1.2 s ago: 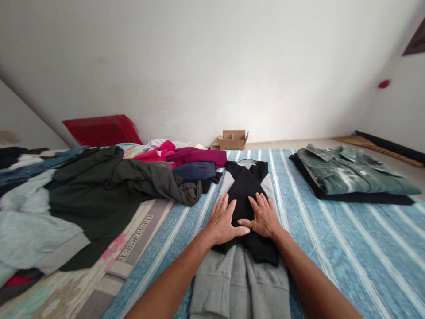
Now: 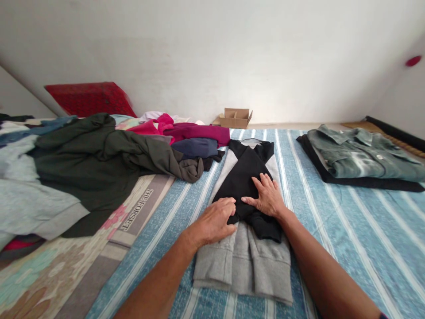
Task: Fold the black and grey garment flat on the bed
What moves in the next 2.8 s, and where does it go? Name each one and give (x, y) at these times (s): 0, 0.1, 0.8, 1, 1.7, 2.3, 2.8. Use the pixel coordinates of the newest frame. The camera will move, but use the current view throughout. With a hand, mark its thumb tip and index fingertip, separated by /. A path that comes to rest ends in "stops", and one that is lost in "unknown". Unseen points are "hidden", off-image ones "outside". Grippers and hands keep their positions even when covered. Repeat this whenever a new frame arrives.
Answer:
left hand: (229, 227)/(233, 221) (228, 227)/(232, 222) (234, 226)/(229, 230) (235, 212)/(236, 220) (235, 217)/(231, 223) stops

